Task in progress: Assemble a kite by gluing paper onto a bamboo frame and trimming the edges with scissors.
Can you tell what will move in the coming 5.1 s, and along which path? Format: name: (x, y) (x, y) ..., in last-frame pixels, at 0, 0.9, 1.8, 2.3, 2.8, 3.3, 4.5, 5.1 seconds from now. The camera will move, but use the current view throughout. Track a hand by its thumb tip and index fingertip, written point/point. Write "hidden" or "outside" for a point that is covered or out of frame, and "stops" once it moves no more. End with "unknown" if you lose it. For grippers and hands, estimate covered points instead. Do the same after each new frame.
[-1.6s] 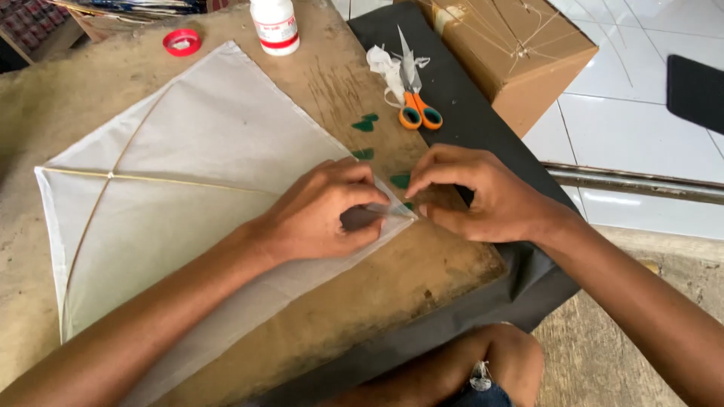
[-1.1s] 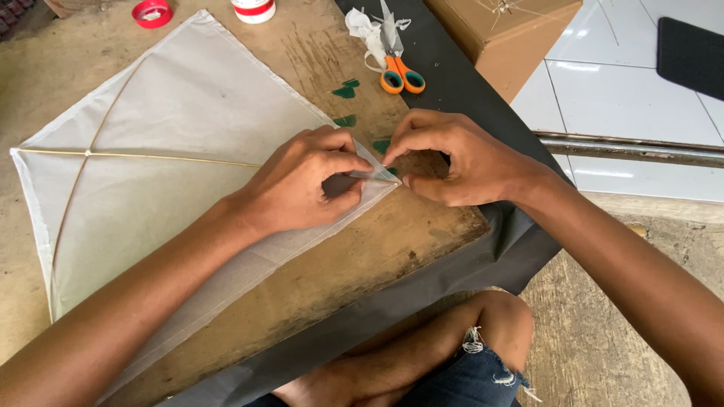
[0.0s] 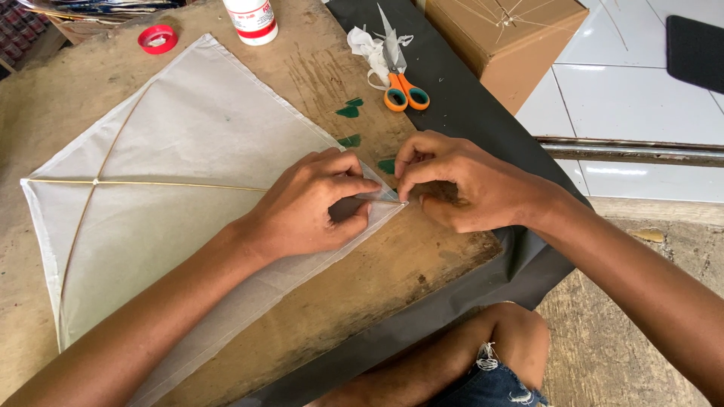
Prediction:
white paper kite with bamboo frame: (181, 190) (183, 192) (181, 194) (185, 194) (184, 195) (186, 195) (219, 220) (219, 220)
left hand: (365, 206)/(377, 192) (367, 211)/(368, 185) (371, 212)/(369, 185) (371, 212)/(368, 185) (371, 212)/(369, 186) (370, 210)/(368, 189) (270, 32)/outside (267, 36)/outside
right hand: (423, 200)/(403, 210) (435, 192)/(381, 182) (433, 203)/(385, 192) (441, 208)/(396, 204) (456, 204)/(420, 218) (460, 202)/(412, 201) (272, 21)/outside (268, 19)/outside

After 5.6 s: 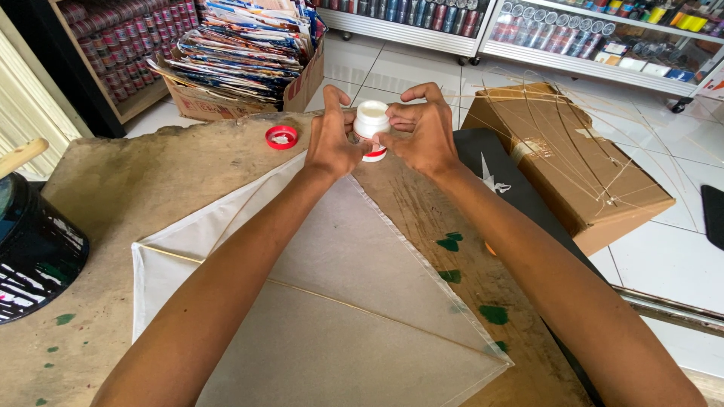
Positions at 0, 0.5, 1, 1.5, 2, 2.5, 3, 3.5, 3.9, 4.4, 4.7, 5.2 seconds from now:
white paper kite with bamboo frame: (301, 293) (301, 293) (301, 293) (336, 322) (321, 336) (312, 358) (303, 362) (276, 331) (266, 337) (260, 346) (259, 365) (273, 358)
left hand: (373, 146)/(350, 103) (369, 157)/(345, 120) (311, 178)/(314, 164) (312, 172)/(311, 167) (320, 179)/(297, 160) (314, 173)/(311, 172) (279, 164)/(282, 166) (214, 167)/(212, 163) (194, 168)/(190, 162) (190, 182)/(174, 174) (233, 193)/(187, 142) (389, 257)/(403, 234)
right hand: (379, 136)/(388, 109) (392, 167)/(397, 146) (424, 250)/(423, 209) (396, 231)/(385, 205) (337, 180)/(326, 164) (316, 152)/(326, 133) (310, 144)/(325, 128) (381, 215)/(375, 163) (418, 248)/(391, 176) (443, 266)/(403, 184) (439, 264)/(400, 185) (438, 283)/(400, 201)

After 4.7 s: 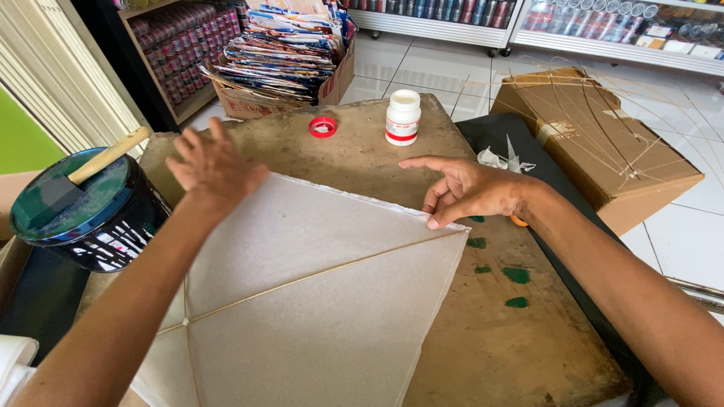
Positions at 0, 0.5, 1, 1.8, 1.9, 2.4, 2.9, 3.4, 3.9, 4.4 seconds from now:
white paper kite with bamboo frame: (269, 294) (282, 293) (282, 293) (289, 289) (289, 289) (285, 287) stops
left hand: (256, 172)/(217, 127) (390, 223)/(406, 205) (379, 218)/(388, 209) (399, 214)/(384, 194) (403, 210)/(389, 192) (413, 216)/(400, 187) (407, 213)/(400, 193) (405, 214)/(399, 196) (404, 215)/(405, 199) (405, 214)/(406, 204)
right hand: (437, 231)/(403, 161) (435, 247)/(402, 174) (445, 244)/(407, 173) (432, 209)/(412, 156) (431, 211)/(412, 159) (439, 194)/(419, 153) (438, 198)/(411, 164) (435, 202)/(409, 169) (439, 203)/(409, 172) (441, 203)/(412, 175)

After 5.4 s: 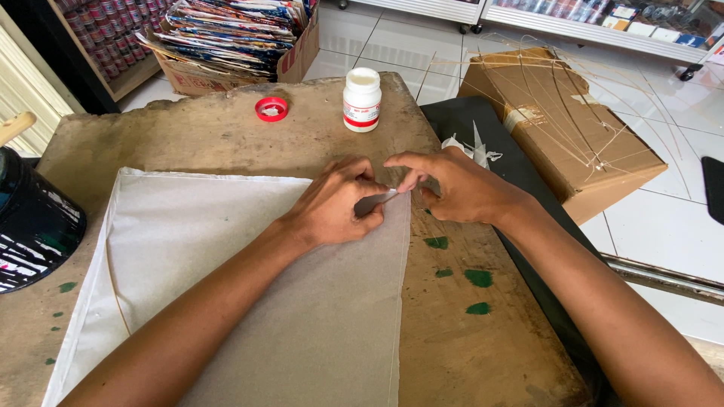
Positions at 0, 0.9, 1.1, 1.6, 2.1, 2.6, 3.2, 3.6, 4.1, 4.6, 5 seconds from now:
white paper kite with bamboo frame: (247, 293) (260, 289) stops
left hand: (382, 208)/(387, 195) (357, 198)/(365, 192) (353, 193)/(358, 192) (351, 195)/(355, 198) (350, 194)/(360, 196) (361, 192)/(366, 191) (362, 193)/(363, 199) stops
right hand: (425, 196)/(384, 167) (406, 200)/(378, 157) (406, 200)/(378, 160) (409, 198)/(377, 161) (409, 199)/(377, 165) (404, 195)/(381, 159) (402, 191)/(376, 163) (403, 192)/(373, 166) (420, 200)/(372, 170) (429, 200)/(379, 161) (421, 205)/(365, 172)

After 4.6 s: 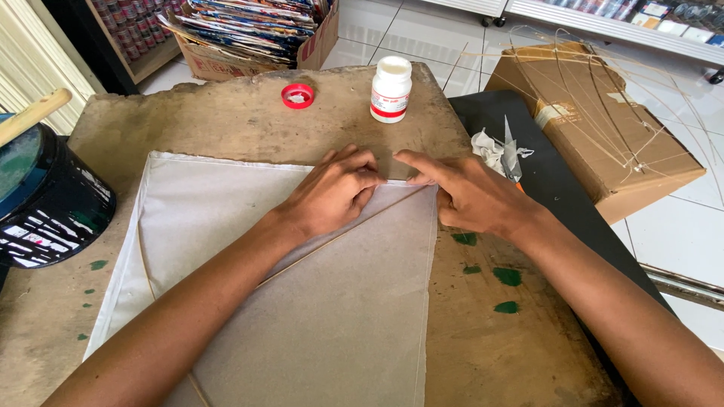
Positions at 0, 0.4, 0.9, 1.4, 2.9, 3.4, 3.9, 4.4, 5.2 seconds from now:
white paper kite with bamboo frame: (271, 279) (273, 279) (276, 280) (277, 281) (286, 280) stops
left hand: (373, 186)/(380, 191) (376, 186)/(377, 190) (365, 187)/(374, 184) (359, 189)/(371, 178) (337, 183)/(348, 183) (341, 184)/(351, 187) (340, 185)/(351, 188) (341, 186)/(354, 189) (335, 187)/(347, 177)
right hand: (446, 194)/(396, 152) (437, 200)/(382, 163) (428, 201)/(376, 165) (422, 201)/(389, 151) (384, 186)/(363, 148) (392, 187)/(358, 153) (396, 190)/(359, 154) (407, 195)/(369, 151) (399, 196)/(377, 149)

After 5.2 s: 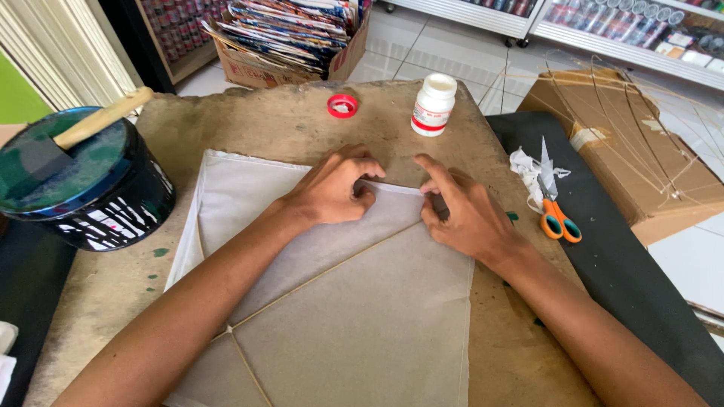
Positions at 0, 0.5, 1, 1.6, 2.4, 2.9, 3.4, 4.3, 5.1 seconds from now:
left hand: (367, 189)/(379, 181) (330, 186)/(335, 177) (330, 182)/(334, 177) (333, 185)/(336, 183) (331, 182)/(337, 176) (332, 183)/(341, 180) (330, 185)/(344, 184) (327, 185)/(342, 187) (323, 189)/(331, 185)
right hand: (431, 202)/(414, 155) (402, 202)/(392, 154) (371, 187)/(356, 154) (372, 183)/(358, 153) (373, 188)/(356, 158) (385, 194)/(355, 159) (390, 196)/(355, 160) (407, 200)/(369, 160) (389, 201)/(373, 167)

